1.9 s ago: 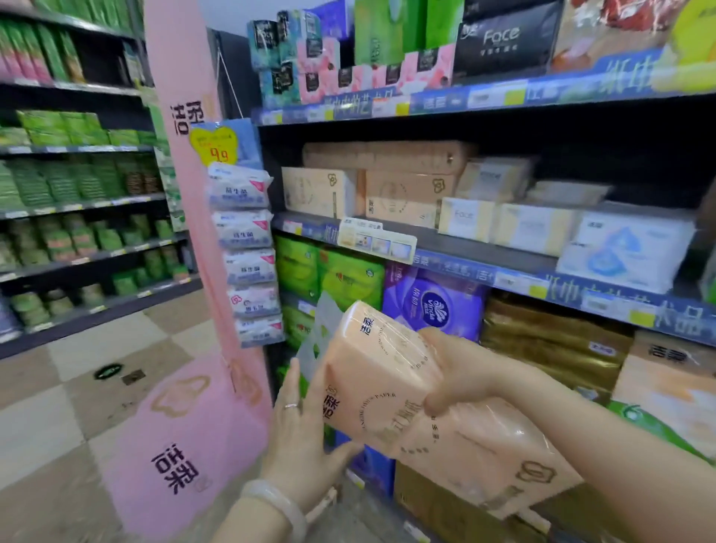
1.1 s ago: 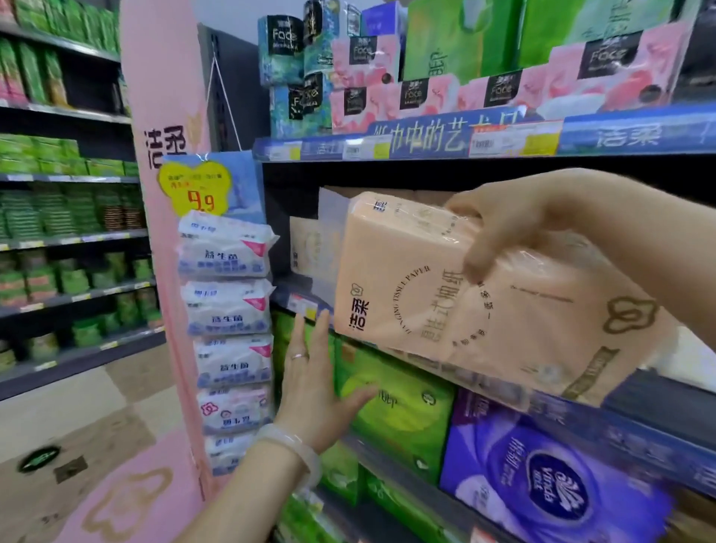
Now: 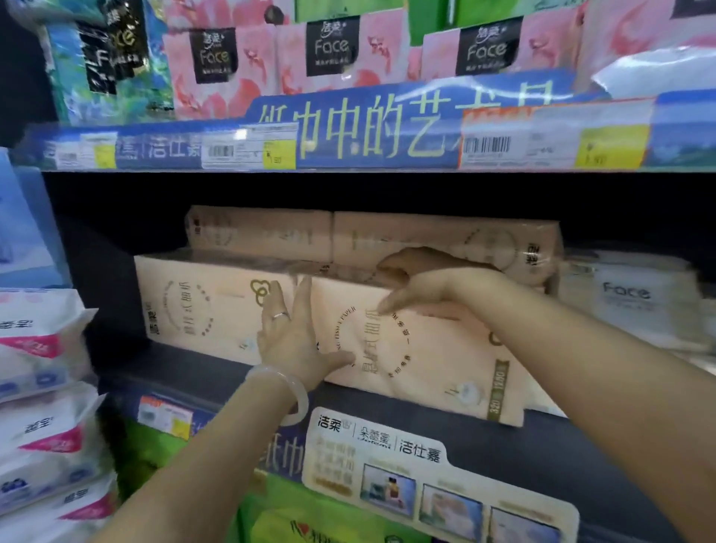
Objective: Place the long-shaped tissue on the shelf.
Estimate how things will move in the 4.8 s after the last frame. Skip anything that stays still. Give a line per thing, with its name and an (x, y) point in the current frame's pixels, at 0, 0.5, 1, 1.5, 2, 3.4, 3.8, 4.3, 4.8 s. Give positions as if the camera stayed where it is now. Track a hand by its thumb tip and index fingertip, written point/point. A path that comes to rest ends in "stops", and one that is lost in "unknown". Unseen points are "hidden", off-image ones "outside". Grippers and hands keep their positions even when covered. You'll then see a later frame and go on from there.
long peach tissue pack: (414, 345) (418, 343) (492, 391) stops
left hand: (357, 349)/(302, 269) (365, 355)/(306, 272) (510, 421)/(440, 293) unknown
right hand: (367, 321)/(382, 280) (406, 361)/(391, 295) (476, 381)/(484, 302) unknown

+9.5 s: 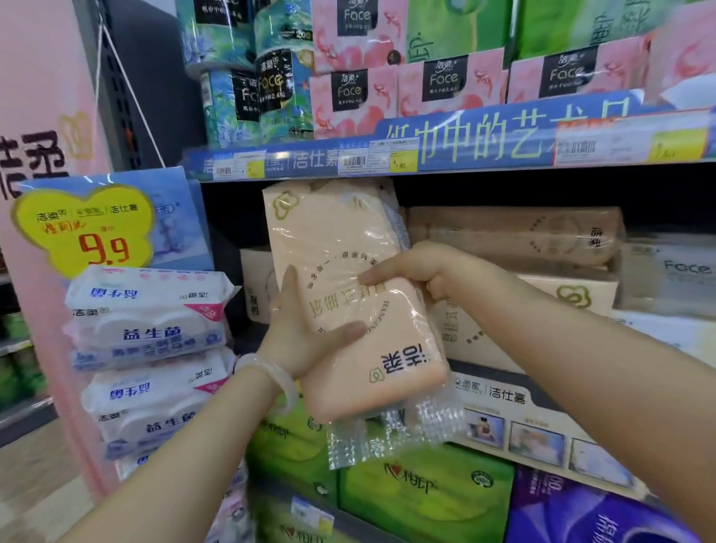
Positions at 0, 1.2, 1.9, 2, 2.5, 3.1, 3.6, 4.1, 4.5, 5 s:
long peach tissue pack: (352, 297) (360, 281) (388, 313) (383, 316) (364, 311) (294, 302) (299, 306) (314, 307) (314, 307) hidden
left hand: (370, 330)/(312, 276) (330, 299)/(318, 203) (336, 301)/(390, 257) (332, 302)/(351, 239) (373, 317)/(294, 279) (297, 314)/(235, 271) (304, 328)/(289, 256) (364, 375)/(338, 300) (457, 454)/(441, 379) outside/(582, 465)
right hand: (358, 288)/(370, 283) (350, 297)/(369, 284) (367, 294)/(358, 314) (413, 287)/(418, 282) (419, 348)/(435, 256) (326, 345)/(359, 263) (341, 334)/(347, 259) (404, 382)/(416, 342) (455, 408)/(454, 370) (627, 530)/(627, 456)

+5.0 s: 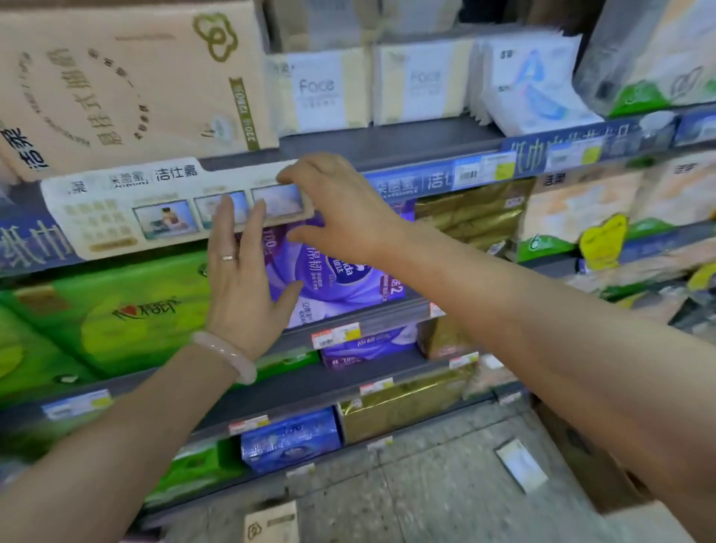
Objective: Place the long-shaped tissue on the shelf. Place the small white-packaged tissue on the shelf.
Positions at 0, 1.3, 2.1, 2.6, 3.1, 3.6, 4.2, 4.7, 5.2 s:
small white tissue pack with blue droplet: hidden (607, 440) (607, 440) (607, 440) (604, 445) (687, 372) outside outside (631, 45)
left hand: (298, 277)/(256, 205) (618, 417)/(601, 356) (701, 401)/(678, 362) (633, 426)/(617, 396) (615, 422)/(601, 396) (666, 376)/(646, 346) outside (700, 150)/outside (593, 111)/(576, 20)
right hand: (294, 238)/(289, 183) (647, 427)/(642, 395) outside (636, 443)/(632, 431) (612, 445)/(599, 419) (684, 376)/(684, 365) outside outside (608, 68)/(605, 30)

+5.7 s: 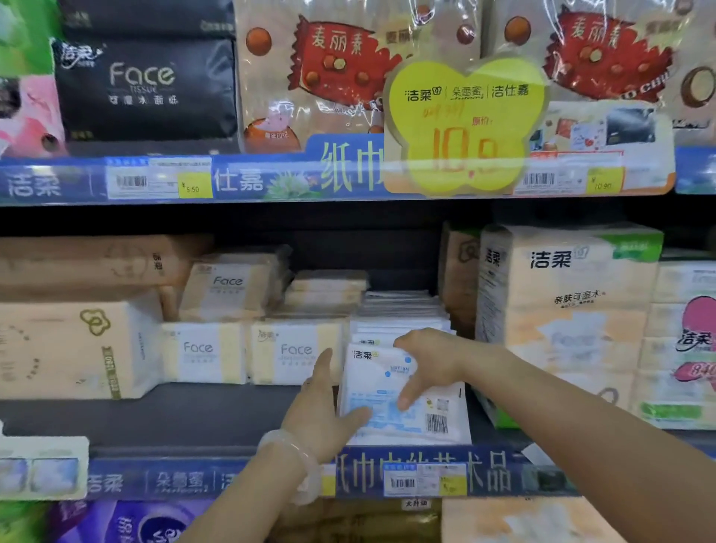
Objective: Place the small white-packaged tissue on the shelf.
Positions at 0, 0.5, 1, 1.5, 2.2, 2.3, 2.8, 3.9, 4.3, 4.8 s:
small white tissue pack with blue droplet: (403, 392) (405, 398) (403, 377) (378, 348) (388, 379) (389, 380) (399, 377) (404, 353) (408, 382) (412, 372)
left hand: (371, 402)/(327, 340) (376, 401)/(342, 365) (371, 377)/(334, 318) (395, 370)/(366, 320) (343, 378)/(339, 371) (346, 374)/(338, 352) (371, 385)/(354, 351) (375, 345)/(371, 351) (388, 386)/(369, 306) (410, 409)/(363, 340)
right hand: (391, 405)/(389, 340) (390, 403)/(390, 345) (391, 379)/(409, 350) (364, 311)/(378, 329) (408, 399)/(431, 386) (407, 401)/(444, 389) (412, 394)/(442, 379) (421, 374)/(430, 358) (448, 369)/(438, 354) (396, 409)/(447, 318)

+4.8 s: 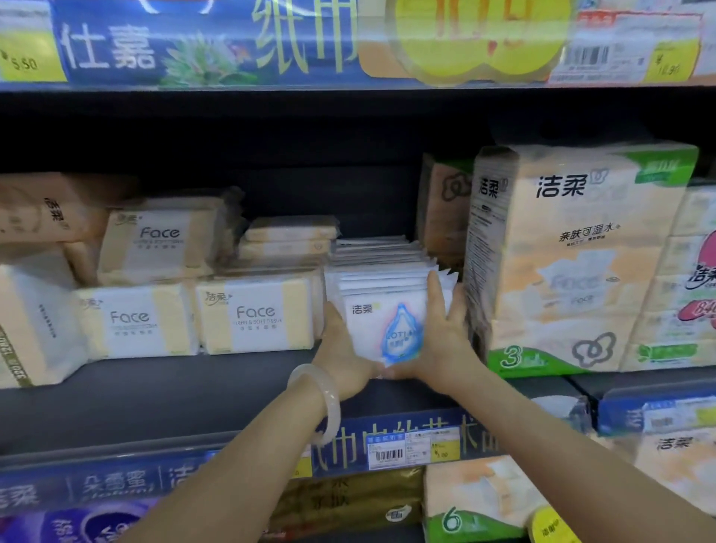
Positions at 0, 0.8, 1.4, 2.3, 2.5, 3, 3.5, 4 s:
small white tissue pack with blue droplet: (394, 328) (393, 335) (394, 347) (386, 338) (386, 338) hidden hidden hidden
left hand: (393, 370)/(336, 296) (394, 356)/(385, 318) (391, 356)/(340, 245) (619, 508)/(608, 395) outside/(700, 524) outside outside outside
right hand: (378, 371)/(433, 265) (379, 335)/(408, 293) (347, 287)/(378, 229) (584, 461)/(592, 410) outside outside outside outside

